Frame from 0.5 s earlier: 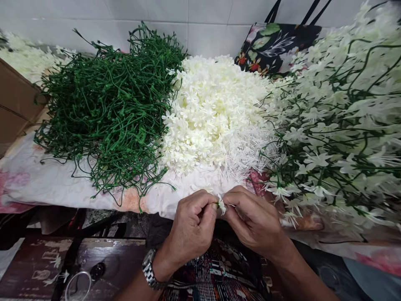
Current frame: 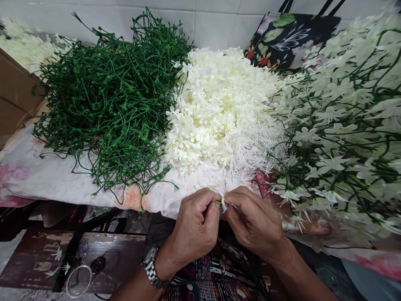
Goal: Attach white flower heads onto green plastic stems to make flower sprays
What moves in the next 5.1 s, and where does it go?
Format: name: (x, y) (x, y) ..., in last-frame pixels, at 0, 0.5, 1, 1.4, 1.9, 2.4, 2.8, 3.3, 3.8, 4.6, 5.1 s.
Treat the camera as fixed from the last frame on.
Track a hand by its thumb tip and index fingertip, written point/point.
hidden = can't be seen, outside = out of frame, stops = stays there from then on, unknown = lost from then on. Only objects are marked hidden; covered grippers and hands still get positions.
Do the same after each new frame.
green stem with white flowers: (221, 203) (223, 210) (220, 204) (219, 208) (201, 220) (183, 225) (202, 194) (195, 193) (192, 199) (195, 218) (184, 207)
white flower head: hidden hidden hidden hidden hidden hidden hidden (221, 186) (217, 195) (219, 199) (215, 209)
left hand: (214, 203)/(220, 217) (214, 208)/(222, 219) (212, 203)/(218, 218) (213, 204)/(215, 215) (206, 230)/(202, 225) (199, 218)/(208, 223) (196, 199)/(209, 186) (197, 193)/(204, 194) (203, 189)/(206, 197) (208, 204)/(213, 206) (209, 204)/(209, 206)
right hand: (230, 204)/(225, 209) (233, 208)/(228, 215) (228, 203)/(224, 210) (233, 208)/(228, 210) (231, 217)/(222, 223) (219, 238)/(203, 226) (239, 185)/(227, 190) (233, 190)/(226, 195) (234, 198)/(224, 202) (230, 203)/(224, 205) (226, 210)/(216, 214)

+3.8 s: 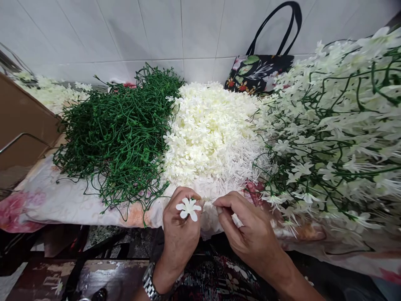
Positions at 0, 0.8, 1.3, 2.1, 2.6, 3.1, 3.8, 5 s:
green stem with white flowers: (189, 210) (192, 228) (183, 218) (188, 232) (190, 226) (210, 240) (215, 238) (217, 229)
white flower head: (210, 205) (211, 209) (208, 218) (208, 218) (218, 219) (218, 222) (218, 218) (215, 211)
left hand: (198, 200)/(200, 207) (203, 214)/(208, 216) (203, 214)/(205, 216) (206, 217)/(208, 221) (203, 214)/(214, 212) (201, 227)/(217, 213) (201, 221)/(217, 222) (200, 222)/(215, 226)
right hand: (224, 207)/(216, 211) (221, 212)/(216, 214) (218, 217)/(209, 222) (215, 218)/(209, 224) (224, 214)/(223, 222) (226, 219)/(224, 229) (226, 216)/(222, 223) (221, 211)/(218, 221)

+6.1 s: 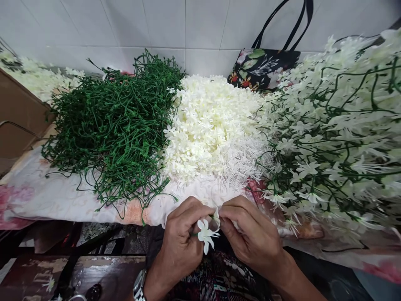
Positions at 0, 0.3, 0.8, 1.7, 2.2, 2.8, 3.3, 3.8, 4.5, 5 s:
green stem with white flowers: (207, 230) (209, 235) (207, 227) (200, 221) (204, 223) (205, 224) (202, 220) (194, 218) (205, 221) (210, 226)
white flower head: (216, 217) (215, 217) (214, 213) (215, 210) (214, 211) (212, 210) (210, 209) (210, 215) (212, 209) (213, 211)
left hand: (205, 217)/(217, 227) (202, 220)/(218, 220) (202, 219)/(215, 221) (204, 212)/(212, 218) (202, 215)/(207, 225) (200, 217)/(206, 227) (205, 215)/(206, 224) (209, 213)/(204, 225) (207, 219)/(208, 228) (199, 225)/(206, 231)
right hand: (223, 217)/(217, 220) (223, 215)/(219, 224) (221, 211)/(217, 215) (221, 209)/(217, 214) (221, 210)/(215, 213) (219, 211)/(213, 215) (216, 207)/(212, 214) (218, 214)/(211, 220) stops

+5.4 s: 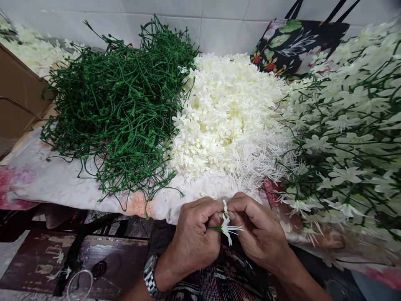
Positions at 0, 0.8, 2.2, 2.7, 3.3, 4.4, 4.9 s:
green stem with white flowers: (224, 224) (212, 225) (208, 215) (206, 230) (210, 219) (214, 224) (216, 219)
white flower head: (225, 208) (228, 220) (231, 220) (226, 218) (222, 205) (235, 211) (233, 207)
left hand: (210, 221)/(217, 232) (222, 223)/(223, 237) (226, 216)/(223, 222) (214, 217)/(225, 230) (215, 207)/(221, 217) (221, 212)/(230, 222) (226, 207)/(226, 227)
right hand: (231, 210)/(230, 220) (238, 220)/(232, 225) (242, 218)/(230, 224) (239, 220)/(230, 224) (230, 203)/(226, 211) (245, 208)/(236, 215) (239, 205)/(236, 213)

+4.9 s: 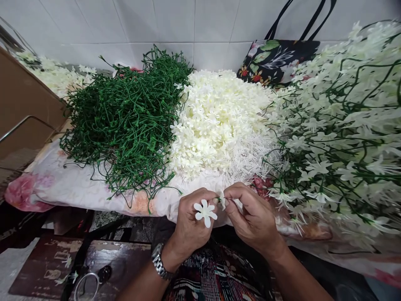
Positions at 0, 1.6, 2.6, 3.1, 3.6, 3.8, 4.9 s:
green stem with white flowers: (207, 210) (284, 197) hidden hidden hidden hidden hidden
white flower head: hidden hidden (210, 203) (216, 205) (213, 202) (214, 204) (226, 208)
left hand: (216, 199)/(216, 217) (199, 192)/(210, 197) (216, 204)/(209, 197) (224, 207)/(216, 199) (220, 201)/(216, 198) (216, 202)/(214, 198) (220, 208)/(230, 216)
right hand: (227, 198)/(224, 203) (279, 190)/(268, 189) (239, 203)/(237, 207) (223, 205)/(221, 205) (223, 206)/(216, 205) (222, 206)/(216, 205) (227, 209)/(222, 206)

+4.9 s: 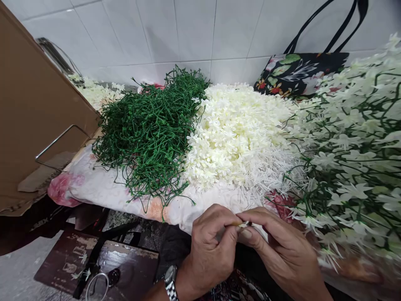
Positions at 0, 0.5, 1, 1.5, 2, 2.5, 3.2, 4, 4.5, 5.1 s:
white flower head: (243, 225) (242, 213) (246, 209) (244, 211) (238, 210) (242, 211) stops
green plastic stem: hidden hidden hidden hidden hidden hidden (184, 198) (176, 204) (183, 202) (190, 203)
left hand: (236, 224)/(248, 233) (199, 188)/(205, 194) (204, 191)/(208, 204) (215, 198)/(216, 207) (230, 208)/(229, 214) (221, 205)/(226, 212) (175, 194)/(180, 201) (168, 190)/(166, 193) (180, 205)/(180, 211) (180, 198)/(177, 203)
right hand: (244, 226)/(238, 221) (246, 215)/(242, 215) (248, 212)/(247, 213) (249, 212)/(247, 209) (247, 211)/(243, 213) (250, 212)/(248, 211) (246, 217)/(244, 216) stops

